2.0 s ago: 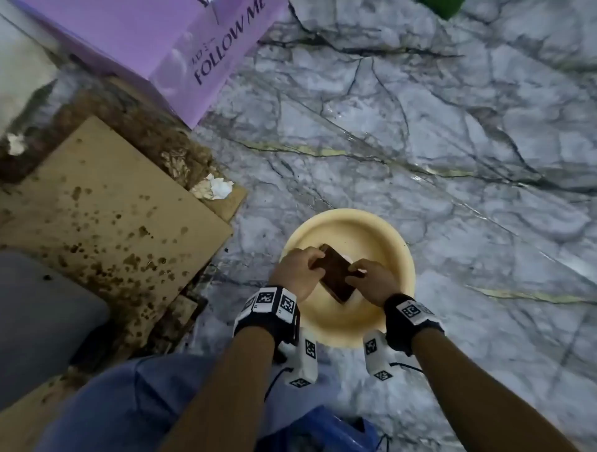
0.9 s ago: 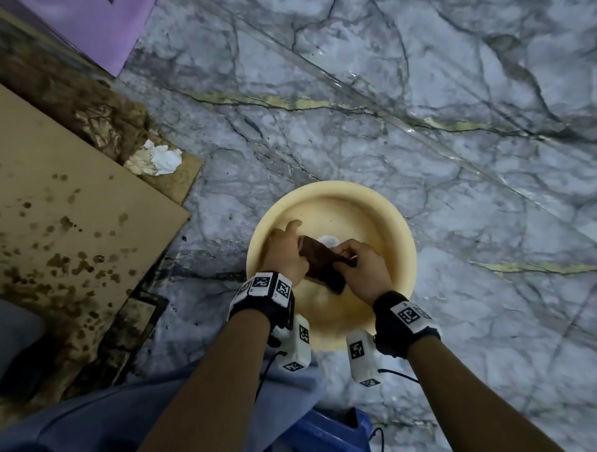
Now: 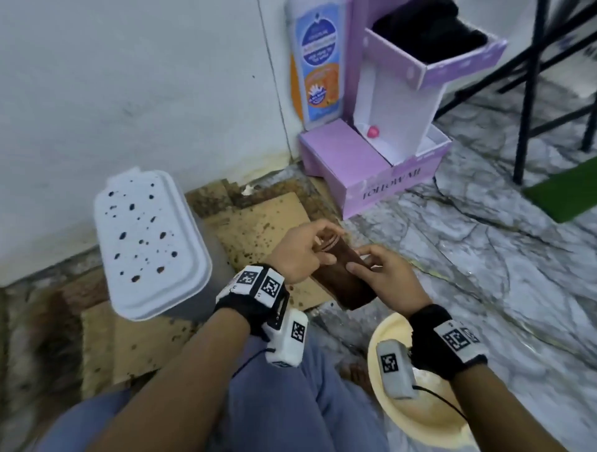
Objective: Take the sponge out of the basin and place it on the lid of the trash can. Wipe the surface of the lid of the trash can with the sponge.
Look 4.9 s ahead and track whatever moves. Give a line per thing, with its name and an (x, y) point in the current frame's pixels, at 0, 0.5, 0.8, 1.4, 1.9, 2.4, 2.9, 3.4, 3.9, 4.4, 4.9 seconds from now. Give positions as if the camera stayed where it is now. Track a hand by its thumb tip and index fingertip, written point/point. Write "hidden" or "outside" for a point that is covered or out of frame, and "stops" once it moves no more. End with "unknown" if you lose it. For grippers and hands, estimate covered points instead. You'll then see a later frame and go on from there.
brown sponge cloth: (343, 274) (171, 266) (166, 257) (166, 260) (157, 229) (162, 242) (161, 236) (150, 201) (153, 206) (156, 217) (148, 195)
left hand: (334, 260)/(344, 234) (157, 244)/(156, 227) (149, 237)/(156, 219) (104, 257)/(97, 244) (110, 262)/(101, 247) (109, 251)/(103, 239) (104, 244)/(102, 230) (106, 244)/(103, 233) (108, 245)/(102, 233) (102, 245)/(100, 233) (110, 251)/(100, 238)
right hand: (346, 265)/(350, 261) (178, 257)/(187, 252) (171, 252)/(182, 233) (152, 269)/(151, 238) (142, 239)/(141, 211) (147, 252)/(146, 223) (146, 246)/(145, 216) (138, 213)/(136, 187) (140, 217)/(135, 192) (144, 229)/(140, 202) (139, 207)/(134, 182)

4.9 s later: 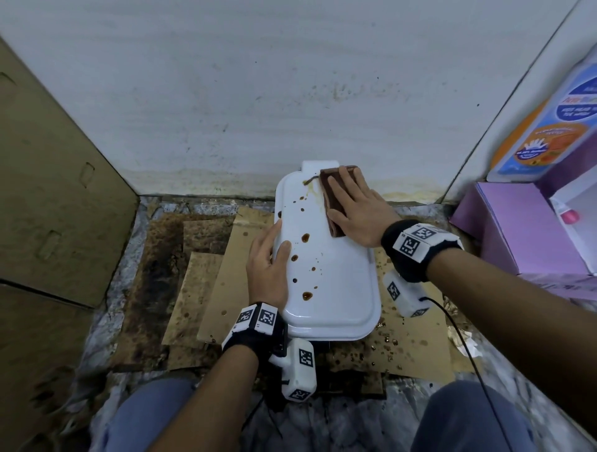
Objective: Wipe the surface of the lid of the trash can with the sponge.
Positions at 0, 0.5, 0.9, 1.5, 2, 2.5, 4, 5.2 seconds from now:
brown sponge cloth: (342, 199) (352, 253) (357, 259) (343, 230) (334, 214) (324, 185) (331, 293) (316, 265)
left hand: (285, 241)/(279, 221) (288, 284)/(275, 254) (292, 260)/(274, 243) (289, 238)/(275, 225) (288, 234)/(274, 222) (286, 234)/(273, 221) (278, 282)/(278, 263) (276, 283)/(275, 264)
right hand: (331, 209)/(333, 178) (333, 265)/(340, 222) (338, 272)/(344, 228) (329, 243)/(328, 205) (325, 226)/(320, 192) (317, 193)/(311, 164) (314, 321)/(314, 268) (296, 287)/(301, 243)

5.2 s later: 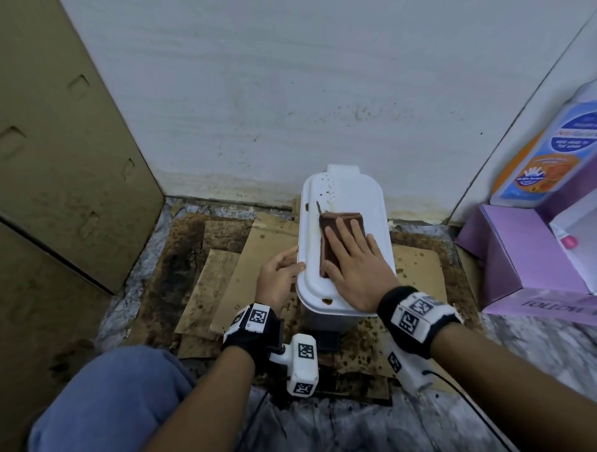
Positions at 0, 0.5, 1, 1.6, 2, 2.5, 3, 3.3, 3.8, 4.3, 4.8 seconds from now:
brown sponge cloth: (341, 244) (325, 231) (325, 229) (333, 232) (334, 198) (329, 190) (334, 199) (335, 187) (337, 181) (330, 196) (324, 208)
left hand: (301, 264)/(299, 249) (302, 250)/(300, 240) (300, 255)/(299, 242) (301, 235)/(302, 232) (308, 216)/(305, 211) (302, 223)/(301, 213) stops
right hand: (324, 260)/(327, 227) (306, 244)/(311, 211) (305, 241)/(311, 210) (315, 244)/(319, 211) (318, 209)/(321, 179) (316, 198)/(317, 172) (319, 210)/(321, 180) (319, 197)/(324, 171) (322, 190)/(327, 165) (317, 208)/(317, 180) (313, 221)/(310, 195)

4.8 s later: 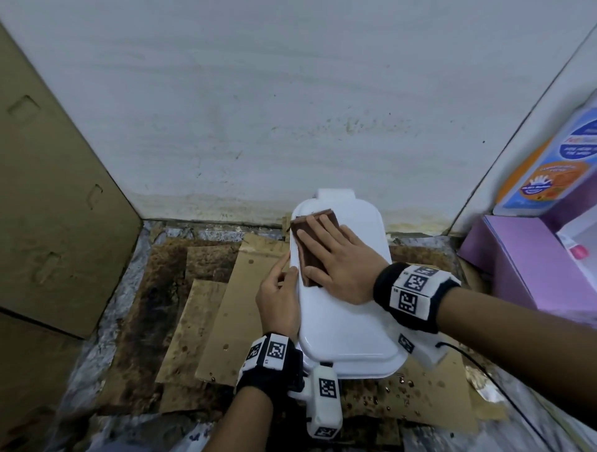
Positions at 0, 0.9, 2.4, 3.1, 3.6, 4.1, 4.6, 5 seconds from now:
brown sponge cloth: (318, 247) (327, 234) (365, 329) (331, 326) (336, 328) (347, 331) (323, 314) (338, 330)
left hand: (293, 265)/(290, 251) (293, 266)/(290, 251) (298, 308)/(292, 285) (289, 322)/(294, 297) (285, 309)/(301, 314) (293, 318)/(296, 298) (282, 314)/(293, 299) (290, 313)/(292, 298)
right hand: (306, 266)/(301, 230) (322, 255)/(318, 217) (361, 374)/(342, 315) (316, 364)/(306, 305) (309, 361)/(317, 300) (327, 364)/(328, 302) (289, 339)/(304, 284) (316, 361)/(321, 302)

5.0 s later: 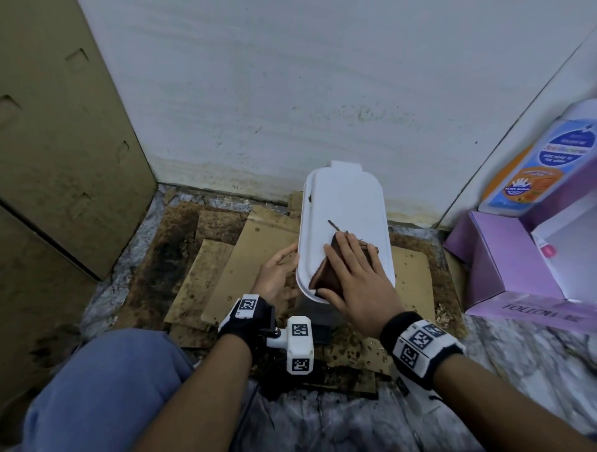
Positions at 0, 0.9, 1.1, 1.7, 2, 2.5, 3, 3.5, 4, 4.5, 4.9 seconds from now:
brown sponge cloth: (340, 266) (330, 251) (334, 248) (327, 220) (328, 195) (325, 192) (329, 212) (324, 194) (326, 207) (331, 216) (330, 211)
left hand: (300, 254)/(302, 244) (303, 241)/(306, 246) (306, 252)/(309, 253) (291, 234)/(305, 232) (300, 233)/(305, 232) (299, 234)/(302, 233) (300, 236)/(303, 233) (300, 236)/(304, 235) (301, 237)/(304, 236) (300, 236)/(304, 230) (295, 235)/(306, 233)
right hand: (320, 287)/(327, 244) (305, 267)/(324, 229) (312, 255)/(332, 217) (306, 238)/(295, 225) (308, 211)/(300, 200) (307, 202)/(298, 192) (311, 219)/(300, 202) (303, 201)/(300, 191) (303, 215)/(300, 200) (309, 226)/(318, 194) (305, 217)/(327, 190)

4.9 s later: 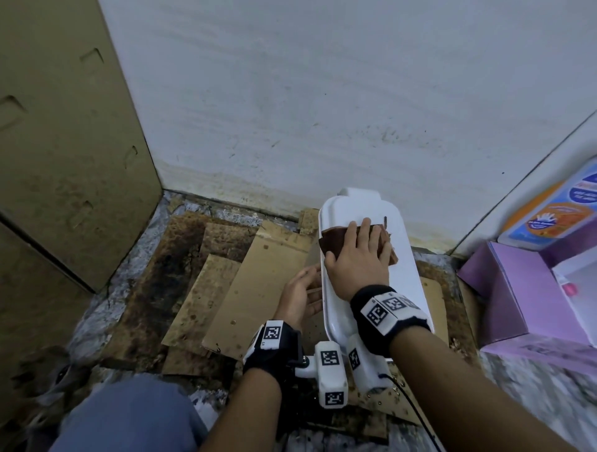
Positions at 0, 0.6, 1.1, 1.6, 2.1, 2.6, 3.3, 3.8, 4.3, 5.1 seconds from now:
brown sponge cloth: (356, 245) (352, 241) (348, 220) (344, 227) (343, 236) (343, 218) (357, 310) (351, 272) (349, 298) (345, 289)
left hand: (316, 269)/(328, 266) (320, 266)/(325, 263) (330, 276)/(331, 265) (326, 280)/(328, 270) (326, 277)/(328, 268) (325, 277)/(328, 268) (309, 286)/(321, 279) (307, 292)/(327, 294) (295, 289)/(323, 303) (285, 277)/(324, 298)
right hand: (330, 250)/(354, 221) (330, 243)/(358, 222) (330, 229)/(354, 208) (326, 233)/(347, 208) (329, 249)/(350, 219) (327, 232)/(345, 205) (338, 333)/(354, 288) (334, 287)/(354, 257) (326, 325)/(344, 271) (319, 315)/(337, 256)

